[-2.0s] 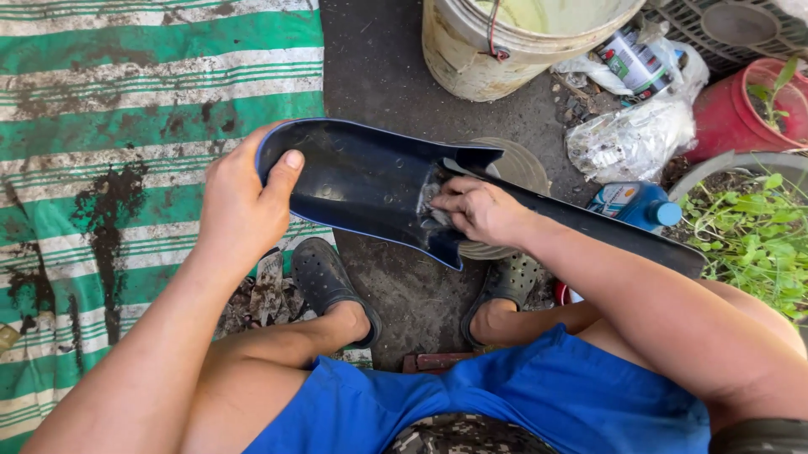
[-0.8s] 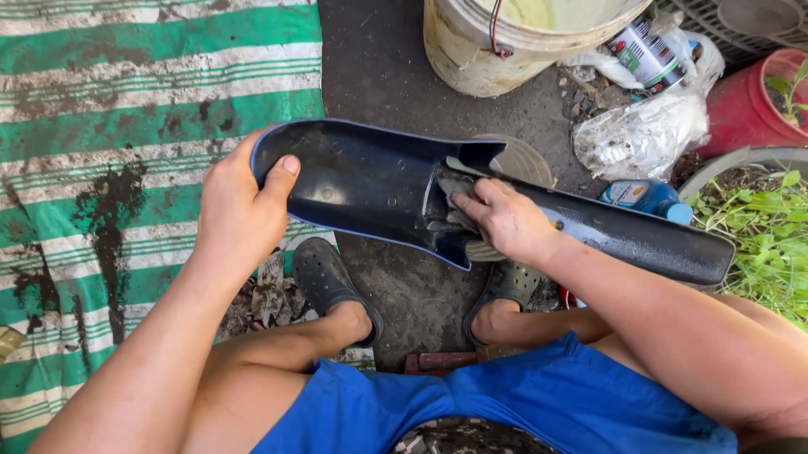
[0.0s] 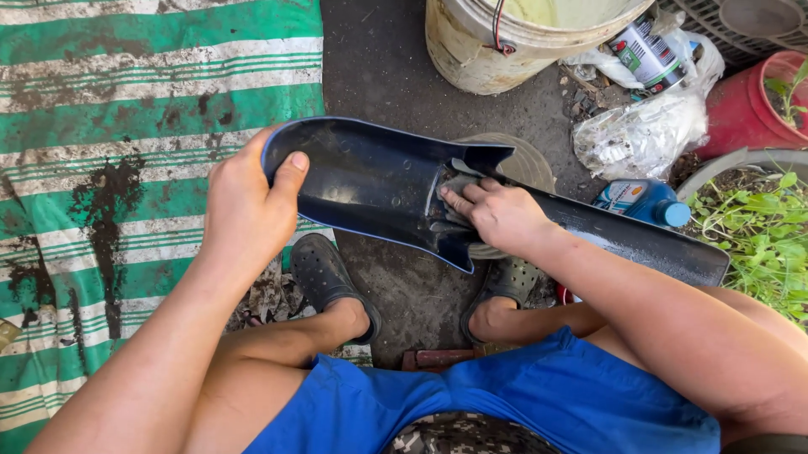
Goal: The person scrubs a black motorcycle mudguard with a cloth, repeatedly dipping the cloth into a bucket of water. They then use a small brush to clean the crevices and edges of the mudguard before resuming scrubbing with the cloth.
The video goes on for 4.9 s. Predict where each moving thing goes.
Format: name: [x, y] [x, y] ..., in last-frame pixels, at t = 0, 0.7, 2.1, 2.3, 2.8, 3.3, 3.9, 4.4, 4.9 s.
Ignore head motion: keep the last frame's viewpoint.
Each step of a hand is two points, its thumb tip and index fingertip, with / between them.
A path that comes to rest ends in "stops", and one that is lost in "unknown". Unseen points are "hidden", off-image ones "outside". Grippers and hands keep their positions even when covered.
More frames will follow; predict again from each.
black motorcycle mudguard: [473, 201] [472, 200] [478, 203] [483, 206] [489, 211] [500, 215] [511, 220] [497, 209] [501, 206]
gray cloth: [457, 193] [460, 205] [454, 174] [449, 180] [424, 187] [318, 112] [333, 159] [421, 200] [444, 197]
small orange-handled brush: hidden hidden [540, 217] [544, 219] [543, 229] [526, 221] [505, 210] [501, 198] [512, 193]
left hand: [291, 150]/[292, 126] [286, 144]/[295, 129] [304, 144]/[305, 115] [311, 147]/[311, 121] [293, 118]/[304, 119] [298, 120]/[311, 116] [307, 128]/[326, 114] [288, 136]/[317, 113] [298, 142]/[320, 119]
right hand: [469, 207]/[448, 191] [467, 193]/[465, 186] [484, 198]/[475, 148] [472, 193]/[475, 149] [432, 200]/[432, 188] [331, 137]/[311, 119] [336, 168]/[314, 135] [425, 223]/[410, 207] [444, 239]/[449, 240]

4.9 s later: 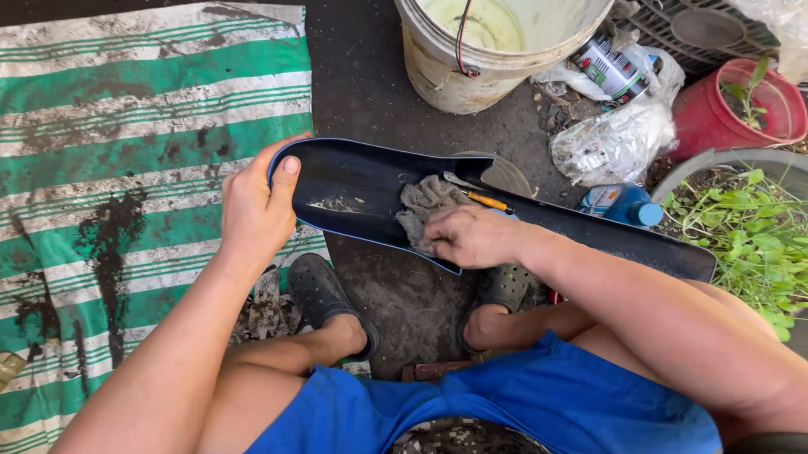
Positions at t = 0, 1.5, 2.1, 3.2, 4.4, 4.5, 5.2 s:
black motorcycle mudguard: [473, 211] [461, 199] [473, 207] [465, 214] stops
gray cloth: [425, 207] [440, 200] [504, 212] [458, 228] [557, 225] [561, 227] [529, 226]
small orange-handled brush: [482, 198] [470, 176] [469, 183] [448, 195] hidden hidden [551, 189]
left hand: [285, 162]/[304, 141] [287, 170]/[295, 143] [302, 196]/[306, 166] [298, 187]/[303, 157] stops
right hand: [428, 247]/[433, 247] [426, 264]/[437, 242] [529, 232]/[522, 230] [453, 245]/[462, 247] [500, 221]/[504, 222] [499, 229]/[497, 220] [584, 180]/[572, 190]

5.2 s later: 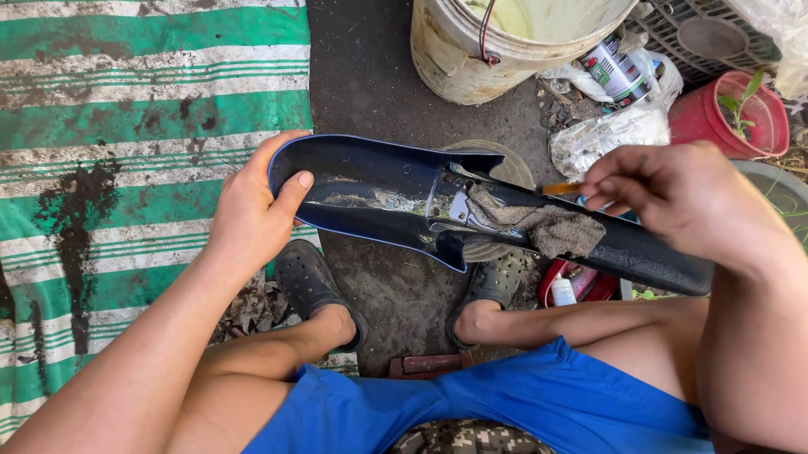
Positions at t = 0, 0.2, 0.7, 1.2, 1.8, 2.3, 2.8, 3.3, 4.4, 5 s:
gray cloth: [545, 224] [546, 226] [486, 205] [566, 212] [520, 200] [537, 209] [495, 204] [497, 205] [509, 211] [518, 210]
small orange-handled brush: [568, 188] [540, 163] hidden hidden hidden hidden hidden hidden hidden hidden
right hand: [604, 181]/[589, 190] [586, 175]/[579, 140] [502, 221]/[506, 216] [512, 214]/[492, 184] [518, 216]/[517, 212] [465, 208]/[478, 209] [448, 215]/[441, 206] [451, 210]/[441, 211] [458, 224]/[457, 214] [456, 217]/[457, 211]

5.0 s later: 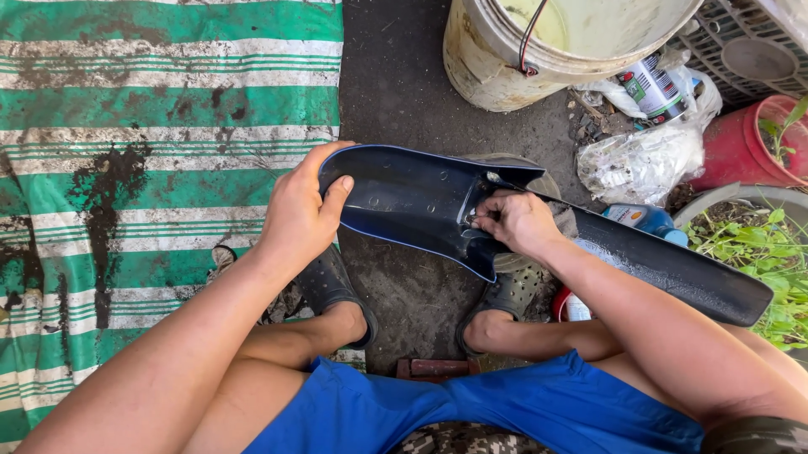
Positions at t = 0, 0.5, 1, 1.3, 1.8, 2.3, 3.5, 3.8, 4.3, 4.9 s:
gray cloth: [543, 223] [536, 213] [522, 208] [518, 209] [460, 209] [490, 207] [479, 202] [469, 198] [468, 207] [460, 225]
right hand: [479, 225]/[480, 220] [470, 218]/[462, 215] [472, 238]/[459, 231] [480, 249]/[469, 250] [466, 226]/[451, 211] [496, 230]/[502, 221] [492, 210]/[492, 213] [495, 216]/[483, 201] [481, 222]/[479, 218] [472, 231]/[477, 231]

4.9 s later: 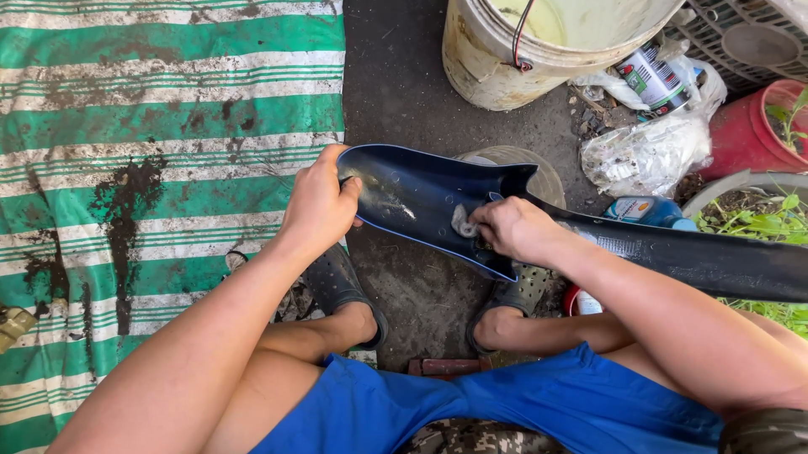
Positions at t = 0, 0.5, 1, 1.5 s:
gray cloth: [466, 222] [480, 200] [498, 205] [465, 210]
right hand: [478, 228]/[483, 227] [496, 217]/[497, 210] [521, 197]/[564, 152] [475, 221]/[476, 209]

